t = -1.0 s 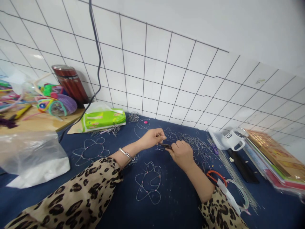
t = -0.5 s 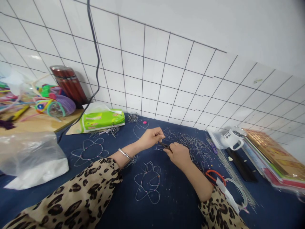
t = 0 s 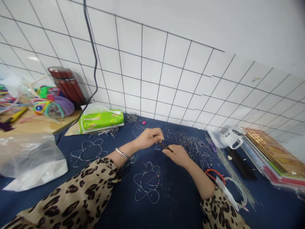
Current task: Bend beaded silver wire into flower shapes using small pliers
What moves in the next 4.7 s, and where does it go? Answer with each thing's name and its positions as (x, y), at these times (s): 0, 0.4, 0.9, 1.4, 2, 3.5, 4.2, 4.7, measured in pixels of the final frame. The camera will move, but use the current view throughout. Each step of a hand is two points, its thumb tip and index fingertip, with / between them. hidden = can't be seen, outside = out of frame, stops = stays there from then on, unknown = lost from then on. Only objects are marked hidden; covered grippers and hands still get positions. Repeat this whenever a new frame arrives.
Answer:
right hand: (164, 150)/(171, 155) (165, 152)/(169, 159) (166, 149)/(170, 157) (165, 147)/(170, 152) (162, 151)/(168, 152) (161, 152)/(166, 156) (161, 153)/(166, 160) (166, 156)/(172, 158)

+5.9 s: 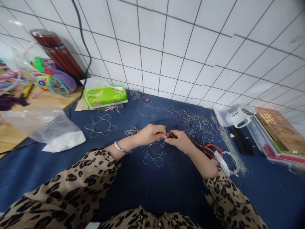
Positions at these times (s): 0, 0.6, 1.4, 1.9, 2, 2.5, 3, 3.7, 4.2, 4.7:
small pliers: (171, 134) (172, 132) (173, 129) (172, 130) (172, 130) (172, 131) (172, 131) (173, 131) (174, 131) (177, 127)
beaded silver wire flower: (154, 153) (154, 153) (154, 151) (153, 152) (153, 152) (155, 151) (155, 152) (156, 152) (156, 153) (161, 150)
short bent silver wire piece: (165, 138) (167, 134) (167, 132) (167, 132) (167, 132) (167, 133) (167, 133) (167, 132) stops
left hand: (166, 136)/(167, 137) (157, 133)/(158, 134) (152, 130)/(157, 132) (155, 133)/(156, 134) (155, 133)/(155, 135) (152, 133)/(151, 135) (156, 137)/(160, 140) (157, 139)/(158, 143) (160, 145)/(159, 146) (163, 138)/(163, 140)
right hand: (166, 140)/(168, 140) (169, 136)/(169, 138) (169, 133)/(170, 136) (168, 133)/(170, 135) (168, 133)/(170, 136) (168, 134)/(170, 136) (169, 134)/(170, 136) (169, 134)/(170, 136) (170, 134)/(171, 136) (172, 131)/(172, 133)

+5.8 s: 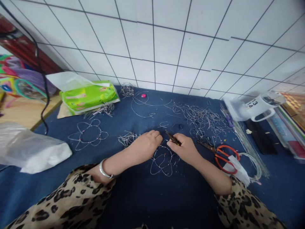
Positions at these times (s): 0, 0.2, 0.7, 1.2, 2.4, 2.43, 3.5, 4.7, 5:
left hand: (155, 143)/(159, 144) (155, 143)/(159, 145) (159, 144)/(164, 147) (161, 143)/(165, 146) (159, 145)/(163, 145) (159, 145)/(163, 145) (157, 146)/(162, 148) (164, 144)/(166, 143) (165, 144)/(166, 143)

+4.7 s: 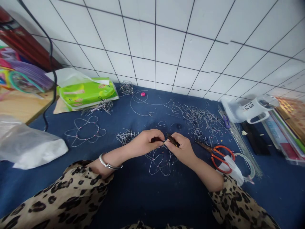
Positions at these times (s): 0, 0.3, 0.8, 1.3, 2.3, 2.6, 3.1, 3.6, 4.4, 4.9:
small pliers: (173, 141) (172, 140) (182, 130) (169, 150) (179, 140) (172, 145) (170, 147) stops
right hand: (168, 142)/(169, 145) (168, 143)/(170, 145) (177, 133)/(172, 133) (173, 151)/(178, 150) (182, 143)/(187, 143) (177, 147)/(181, 147) (174, 148)/(178, 148) stops

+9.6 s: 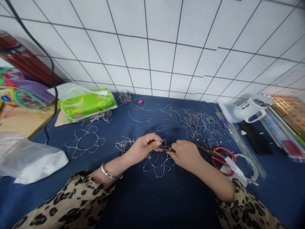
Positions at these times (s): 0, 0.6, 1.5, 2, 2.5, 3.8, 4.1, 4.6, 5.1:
left hand: (161, 143)/(161, 144) (162, 147)/(162, 141) (160, 146)/(159, 140) (159, 146)/(159, 140) (157, 147)/(158, 140) (158, 140)/(158, 142) (158, 138)/(158, 141) stops

